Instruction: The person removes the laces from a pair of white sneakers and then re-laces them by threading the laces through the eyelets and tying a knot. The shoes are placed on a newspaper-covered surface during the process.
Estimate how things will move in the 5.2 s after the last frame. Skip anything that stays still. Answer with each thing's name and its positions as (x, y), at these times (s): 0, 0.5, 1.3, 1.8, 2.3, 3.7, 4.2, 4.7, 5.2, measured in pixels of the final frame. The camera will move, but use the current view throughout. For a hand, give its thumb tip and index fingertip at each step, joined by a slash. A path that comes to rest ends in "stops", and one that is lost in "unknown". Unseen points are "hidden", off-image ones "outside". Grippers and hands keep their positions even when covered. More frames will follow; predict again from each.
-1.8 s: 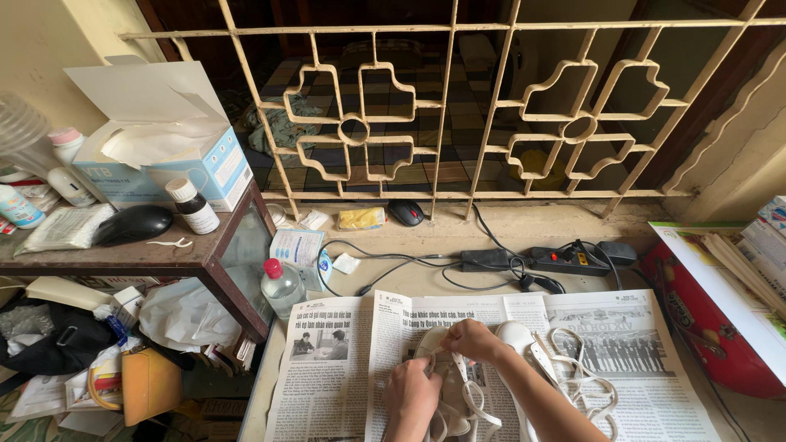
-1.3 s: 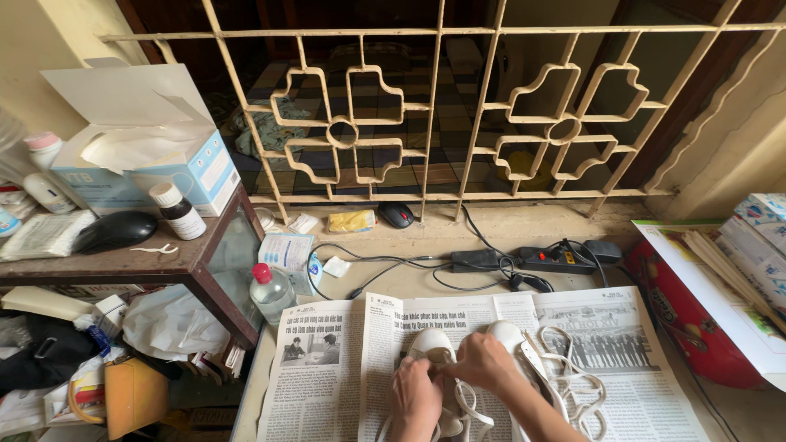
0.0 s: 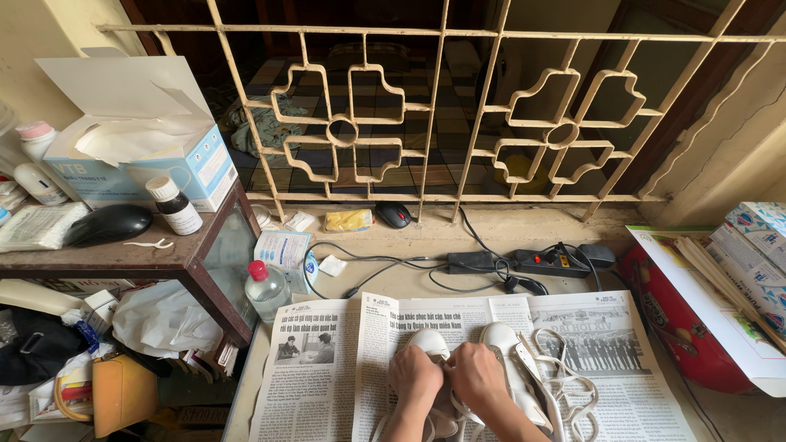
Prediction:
white shoelace: (462, 411) (453, 412) (445, 416) (442, 420) (443, 422) (451, 413) (461, 415) stops
white sneaker with pink heel: (441, 393) (440, 393) (435, 407) (434, 417) (434, 421) (436, 435) stops
left hand: (432, 367)/(422, 362) (435, 372)/(423, 366) (438, 394)/(422, 392) (442, 396)/(430, 392) (427, 388)/(425, 398) (445, 380)/(452, 384) (449, 376)/(459, 360) (457, 364)/(461, 347) (467, 358)/(466, 336)
right hand: (446, 367)/(451, 365) (447, 366)/(453, 363) (452, 375)/(462, 387) (433, 374)/(460, 400) (440, 381)/(450, 392) (454, 376)/(454, 389) (459, 371)/(456, 385) (460, 374)/(457, 381) (459, 376)/(454, 374)

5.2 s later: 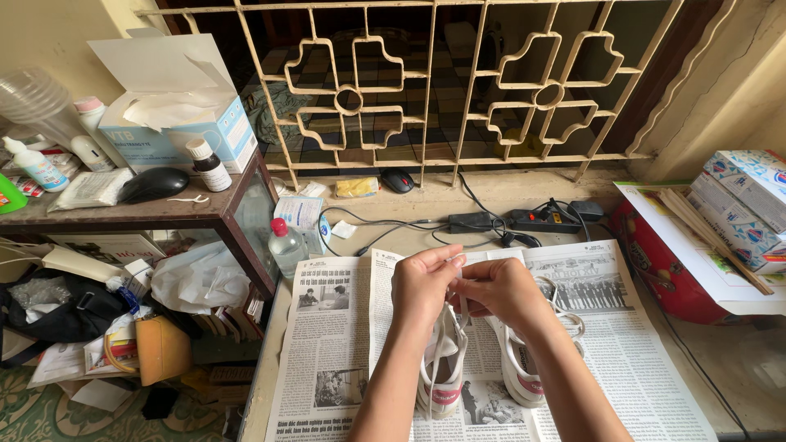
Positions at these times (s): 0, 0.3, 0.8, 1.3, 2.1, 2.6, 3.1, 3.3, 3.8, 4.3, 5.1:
white shoelace: (456, 313) (450, 310) (448, 282) (454, 270) (449, 255) (447, 234) (438, 240) (436, 239) (432, 242) (425, 234) (436, 207)
left hand: (461, 261)/(460, 248) (466, 251)/(463, 237) (461, 230)/(461, 212) (455, 213)/(456, 201) (456, 202)/(458, 177) (450, 189)/(452, 164) (441, 175)/(441, 153) (437, 174)/(438, 152) (433, 173)/(435, 150) (425, 164)/(421, 142) (454, 151)/(437, 97)
right hand: (455, 280)/(451, 282) (458, 269)/(456, 275) (450, 247)/(446, 253) (451, 241)/(437, 256) (444, 236)/(436, 250) (443, 252)/(437, 269) (440, 275)/(435, 291) (437, 283)/(433, 298) (436, 299)/(432, 312) (427, 299)/(423, 311) (436, 249)/(426, 263)

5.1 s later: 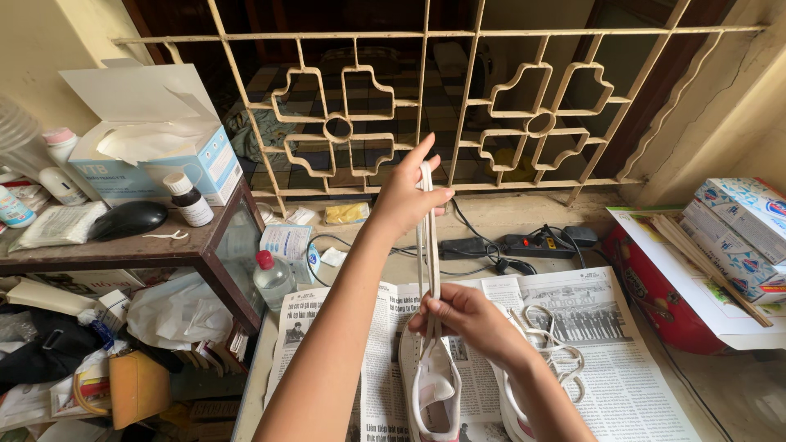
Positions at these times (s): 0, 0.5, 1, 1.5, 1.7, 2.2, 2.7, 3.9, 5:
white shoelace: (430, 252) (451, 234) (443, 241) (446, 250) (441, 254) (428, 317) (460, 280) (446, 320) (437, 350)
left hand: (448, 194)/(429, 136) (489, 175)/(506, 130) (457, 175)/(489, 135) (455, 183)/(488, 141) (464, 190)/(497, 153) (477, 239)/(504, 241) (458, 348)/(472, 341) (440, 267)/(451, 281) (407, 328)/(407, 348)
right hand: (430, 297)/(420, 311) (451, 253)/(434, 268) (444, 277)/(432, 291) (439, 299)/(428, 303) (475, 270)/(433, 270) (492, 183)/(455, 228) (453, 233)/(439, 245) (479, 259)/(438, 291) (452, 272)/(448, 298)

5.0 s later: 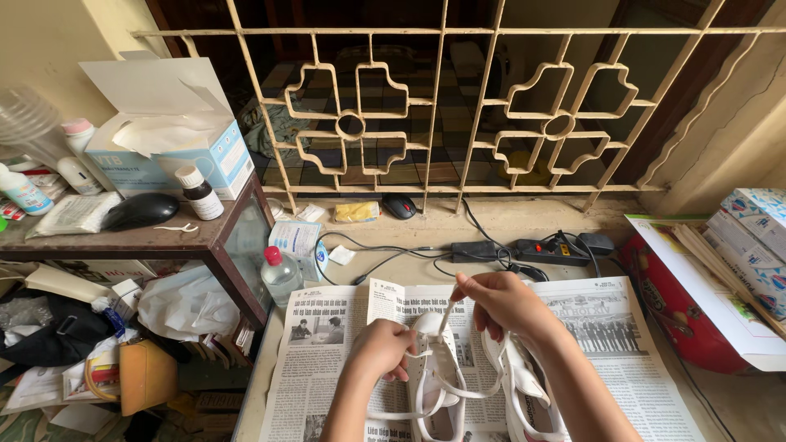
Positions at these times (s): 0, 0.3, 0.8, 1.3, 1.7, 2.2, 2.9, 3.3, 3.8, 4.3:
white shoelace: (442, 356) (439, 357) (446, 355) (440, 353) (449, 357) (453, 355) (430, 344) (431, 343) (424, 349) (428, 337)
left hand: (413, 332)/(412, 352) (417, 341)/(412, 354) (392, 386)/(389, 390) (399, 346)/(397, 341) (443, 325)/(436, 315) (436, 305)/(429, 316) (433, 295)/(430, 305) (439, 291)/(436, 302) (426, 310)/(435, 300) (426, 309)/(430, 292)
right hand: (460, 276)/(456, 303) (457, 281)/(449, 303) (463, 284)/(453, 300) (455, 290)/(444, 305) (446, 292)/(433, 307) (444, 286)/(432, 305) (454, 300)/(442, 302) (441, 326)/(434, 304) (428, 321)/(429, 318) (432, 310)/(439, 319)

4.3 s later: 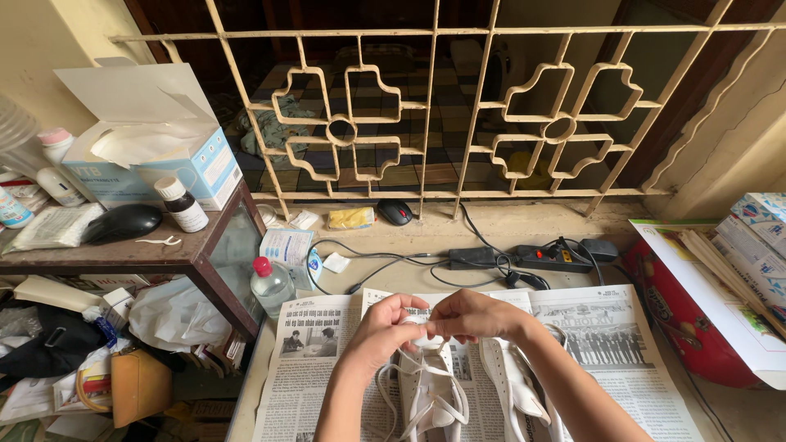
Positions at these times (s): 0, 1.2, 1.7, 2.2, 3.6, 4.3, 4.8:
white shoelace: (424, 359) (435, 337) (436, 330) (435, 324) (433, 318) (432, 316) (383, 329)
left hand: (422, 329)/(426, 310) (395, 293)/(394, 288) (406, 291)/(406, 292) (405, 295)/(401, 298) (383, 313)/(381, 318) (388, 347)/(388, 355) (397, 349)/(399, 353)
right hand: (428, 330)/(436, 338) (419, 292)/(418, 311) (409, 282)/(402, 300) (415, 269)/(411, 291) (414, 262)/(408, 284) (415, 252)/(409, 273) (372, 287)/(364, 272)

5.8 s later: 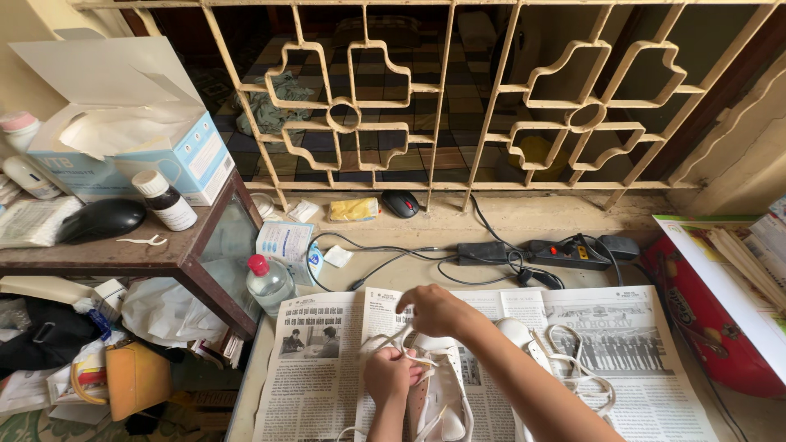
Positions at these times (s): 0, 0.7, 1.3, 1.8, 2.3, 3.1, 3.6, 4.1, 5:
white shoelace: (393, 340) (396, 340) (412, 350) (410, 347) (412, 343) (411, 346) (407, 347) (405, 346) (411, 344)
left hand: (412, 349)/(411, 356) (409, 347)/(409, 352) (403, 350)/(405, 354) (407, 349)/(401, 355) (408, 347)/(403, 352) (414, 350)/(405, 356) (411, 351)/(404, 358) (414, 350)/(408, 358) (436, 368)/(426, 358)
right hand: (420, 321)/(397, 311) (425, 335)/(409, 318) (440, 367)/(443, 359) (443, 368)/(438, 359) (442, 367)/(433, 354) (444, 367)/(433, 355) (436, 363)/(433, 356) (437, 362)/(434, 355) (446, 359)/(446, 354)

